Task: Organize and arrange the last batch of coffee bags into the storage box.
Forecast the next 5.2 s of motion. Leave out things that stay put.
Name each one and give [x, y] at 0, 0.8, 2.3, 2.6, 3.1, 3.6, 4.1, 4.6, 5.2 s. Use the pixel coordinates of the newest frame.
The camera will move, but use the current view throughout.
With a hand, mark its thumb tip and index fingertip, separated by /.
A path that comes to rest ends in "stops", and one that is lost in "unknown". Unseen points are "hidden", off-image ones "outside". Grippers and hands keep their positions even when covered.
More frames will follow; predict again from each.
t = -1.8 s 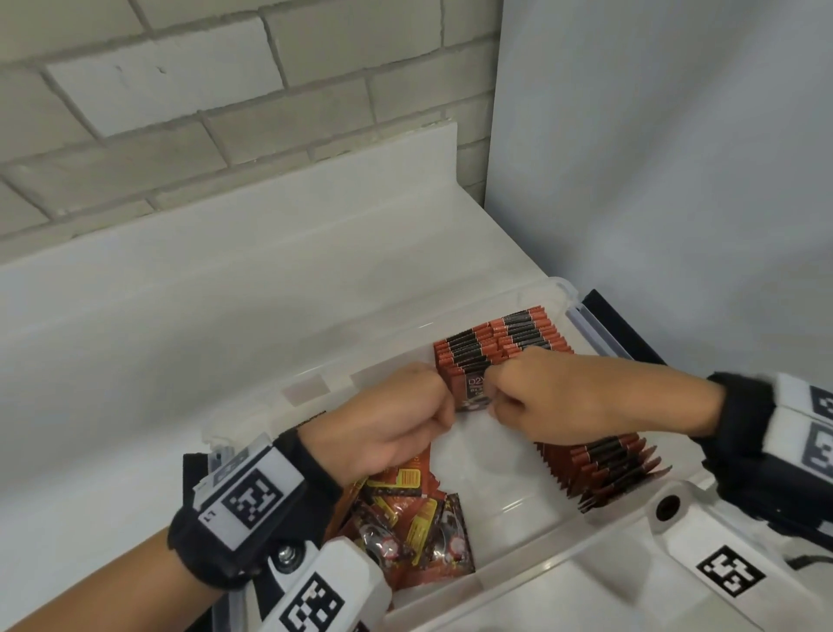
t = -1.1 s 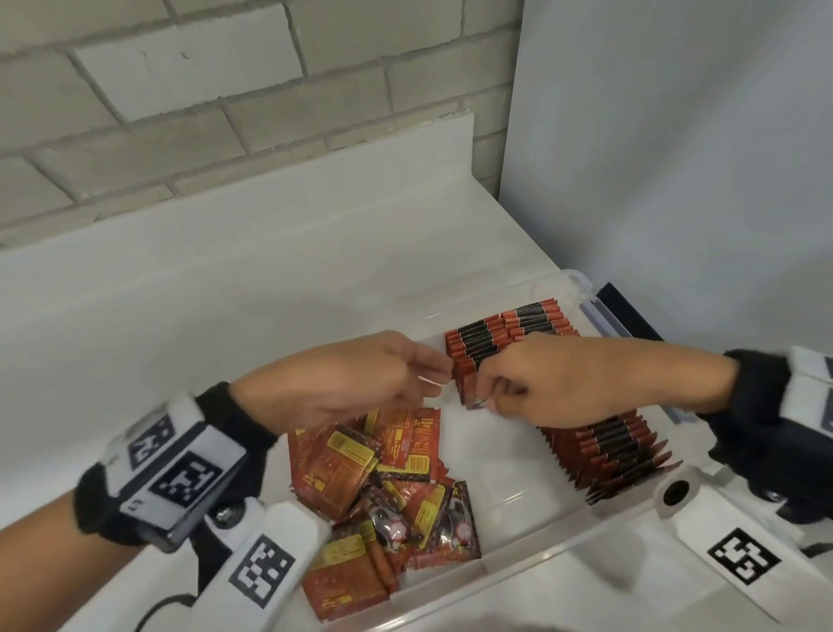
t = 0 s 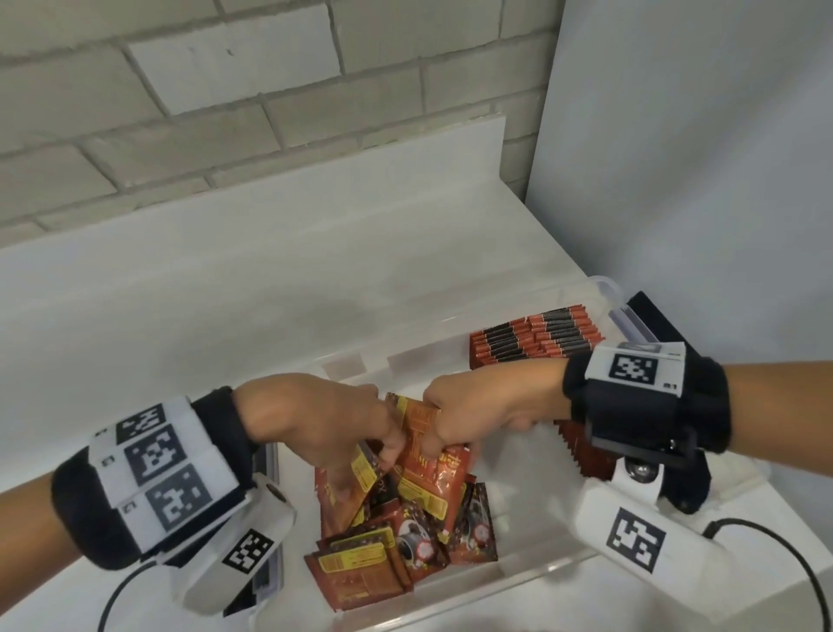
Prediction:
bunch of red-orange coffee bags: [404, 463] [413, 399] [463, 225] [450, 233] [422, 216] [423, 209] [419, 217] [428, 219] [421, 214]
left hand: [361, 493]/[391, 467] [423, 391]/[445, 350] [482, 257]/[500, 208] [460, 255]/[466, 199] [452, 226]/[428, 189] [406, 192]/[419, 173] [393, 196]/[400, 174] [432, 214]/[421, 186] [382, 186]/[398, 166]
right hand: [417, 451]/[425, 447] [443, 359]/[408, 352] [457, 202]/[471, 135] [459, 221]/[491, 115] [466, 210]/[502, 215] [450, 217]/[468, 200] [458, 228]/[450, 214] [459, 226]/[457, 194] [461, 226]/[464, 201]

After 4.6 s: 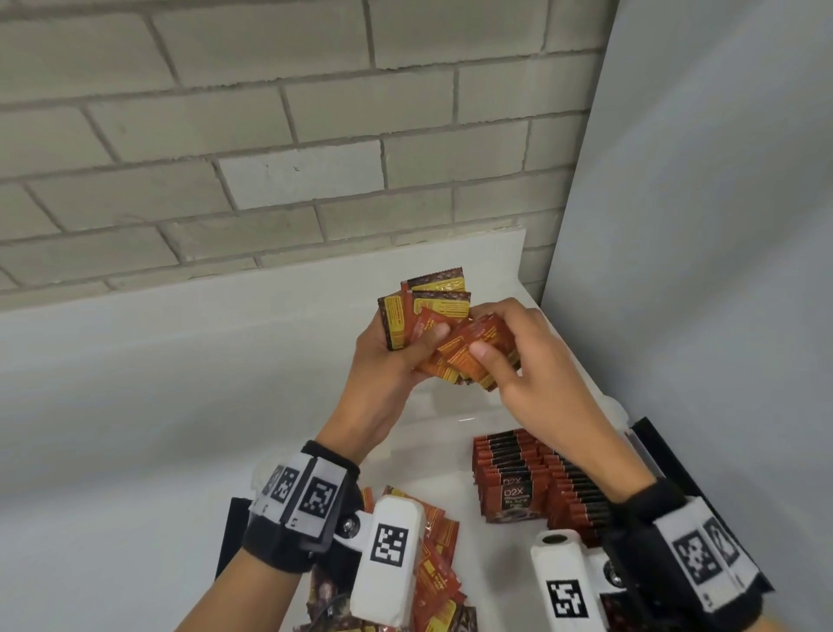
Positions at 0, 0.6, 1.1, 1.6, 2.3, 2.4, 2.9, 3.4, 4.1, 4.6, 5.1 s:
bunch of red-orange coffee bags: [442, 328] [437, 323] [453, 319] [470, 322] [467, 337] [469, 337] [449, 364] [444, 375] [455, 378] [458, 373] [438, 353]
left hand: [446, 327]/[440, 297] [405, 297]/[421, 280] [436, 316]/[423, 302] [429, 315]/[430, 286] [415, 291]/[445, 306] [431, 303]/[455, 313] [486, 358]/[496, 341] [476, 377]/[477, 383] [491, 363]/[498, 356] [482, 343]/[485, 341] [454, 348]/[474, 334]
right hand: [470, 338]/[471, 308] [473, 338]/[477, 315] [487, 323]/[479, 312] [507, 317]/[503, 303] [492, 327]/[489, 308] [491, 324]/[488, 307] [465, 340]/[455, 324] [406, 437]/[427, 294] [413, 420]/[407, 324] [423, 418]/[429, 314] [478, 326]/[486, 281]

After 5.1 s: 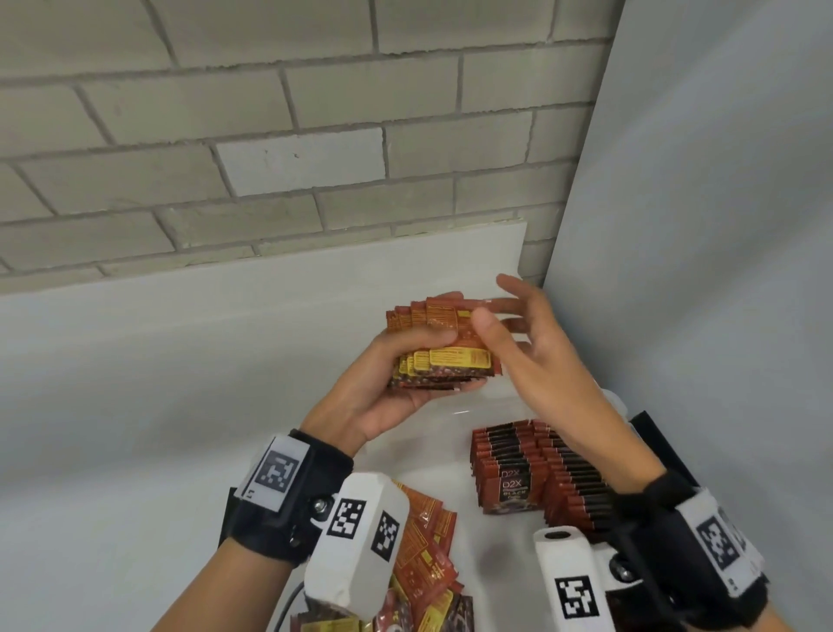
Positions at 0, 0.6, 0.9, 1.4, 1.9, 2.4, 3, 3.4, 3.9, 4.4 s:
bunch of red-orange coffee bags: [440, 344] [426, 350] [410, 338] [407, 324] [425, 330] [444, 343] [450, 344] [458, 352] [452, 372] [434, 355]
red and black coffee bag: hidden [462, 324] [467, 339] [469, 311] [516, 485] [514, 495] [518, 496] stops
red and black coffee bag: hidden hidden hidden hidden hidden hidden hidden hidden [505, 334] [490, 375]
left hand: [456, 339]/[476, 325] [446, 304]/[461, 307] [440, 325]/[450, 291] [440, 309]/[429, 270] [433, 307]/[442, 286] [460, 334]/[465, 296] [471, 342]/[470, 297] [483, 348]/[482, 301] [461, 311]/[499, 328] [476, 347]/[483, 313]
right hand: [481, 316]/[489, 272] [485, 339]/[489, 319] [493, 347]/[483, 310] [491, 340]/[494, 337] [527, 455]/[519, 448] [521, 484]/[515, 477] [527, 475]/[520, 466] [507, 370]/[506, 367] [530, 341]/[529, 329] [536, 334]/[518, 333]

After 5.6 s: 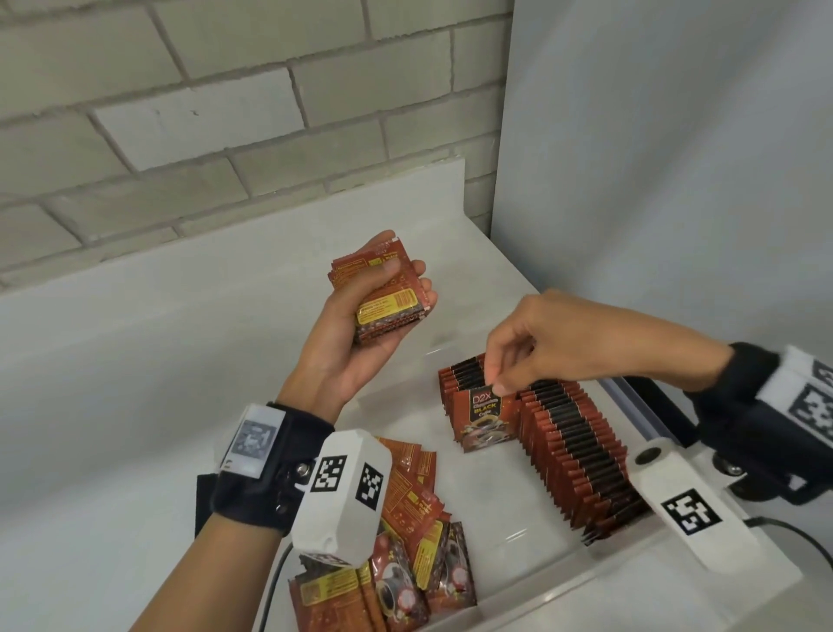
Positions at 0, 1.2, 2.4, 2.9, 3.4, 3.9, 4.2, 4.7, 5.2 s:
bunch of red-orange coffee bags: [380, 289] [392, 292] [390, 309] [364, 281] [379, 289] [384, 289] [384, 291] [386, 293] [395, 302]
red and black coffee bag: hidden hidden [447, 323] [430, 286] [489, 426] [491, 440] stops
left hand: [399, 267]/[409, 252] [412, 280]/[412, 243] [442, 294]/[448, 272] [411, 278]/[415, 254] [399, 263]/[410, 257] [404, 269]/[413, 259] [402, 271]/[412, 262] [405, 272]/[410, 265] [432, 286]/[428, 248]
right hand: [485, 393]/[479, 387] [481, 376]/[474, 376] [473, 280]/[455, 275] [464, 313]/[461, 312] [506, 398]/[496, 397] [502, 426]/[492, 420] [504, 432]/[494, 425] [504, 420]/[492, 413] [430, 312]/[435, 300]

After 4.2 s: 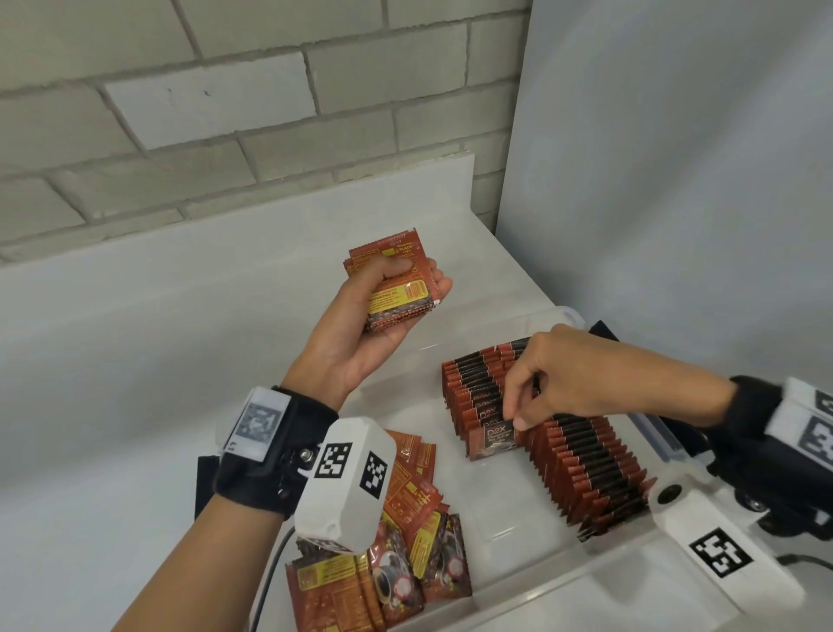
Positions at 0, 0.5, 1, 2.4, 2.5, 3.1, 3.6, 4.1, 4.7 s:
bunch of red-orange coffee bags: [393, 280] [395, 282] [404, 292] [381, 280] [379, 280] [388, 287] [396, 288] [407, 292] [393, 292]
red and black coffee bag: hidden hidden [419, 282] [451, 263] [447, 259] [496, 423] [497, 440] [498, 443] [510, 522]
left hand: [413, 261]/[423, 253] [416, 263]/[420, 256] [442, 278]/[439, 240] [421, 259]/[437, 239] [423, 264]/[435, 241] [410, 256]/[418, 245] [416, 272]/[426, 252] [433, 282]/[438, 258] [429, 249]/[458, 254]
right hand: [506, 426]/[496, 419] [506, 415]/[494, 407] [439, 303]/[443, 292] [469, 301]/[470, 301] [476, 289]/[474, 287] [499, 398]/[491, 393] [504, 429]/[497, 429] [498, 428]/[491, 420] [451, 318]/[448, 296]

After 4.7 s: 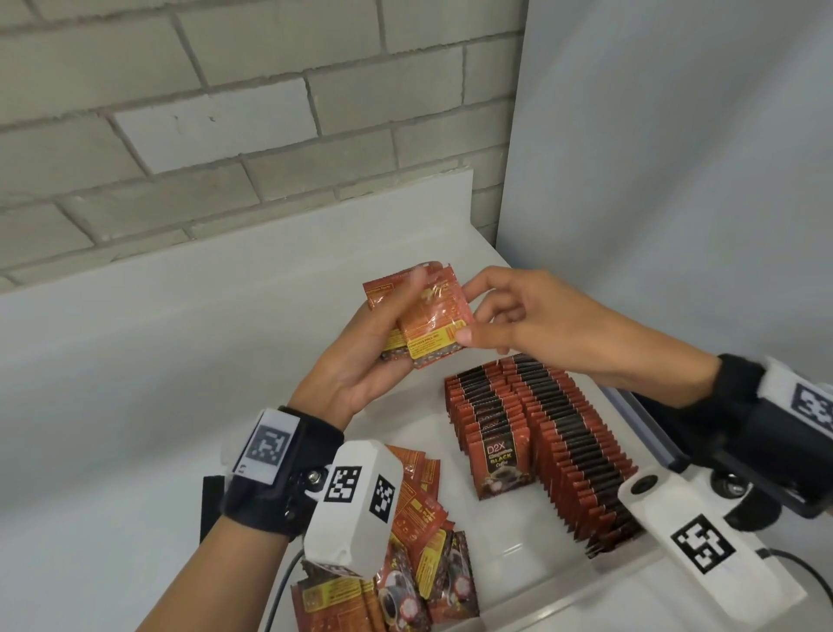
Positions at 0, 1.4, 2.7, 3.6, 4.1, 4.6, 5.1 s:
bunch of red-orange coffee bags: [394, 310] [390, 299] [395, 306] [396, 306] [412, 313] [411, 329] [416, 335]
red and black coffee bag: [435, 319] [467, 404] [498, 441] hidden hidden hidden hidden
red and black coffee bag: hidden hidden hidden hidden hidden [438, 310] [462, 347]
left hand: [429, 268]/[457, 272] [395, 253]/[420, 258] [404, 259]/[430, 265] [409, 280]/[431, 262] [440, 296]/[451, 276] [393, 250]/[459, 283] [461, 324]/[482, 317]
right hand: [452, 335]/[448, 312] [493, 387]/[486, 385] [514, 495]/[477, 475] [518, 435]/[487, 422] [479, 377]/[487, 362] [458, 319]/[461, 308] [489, 336]/[473, 318]

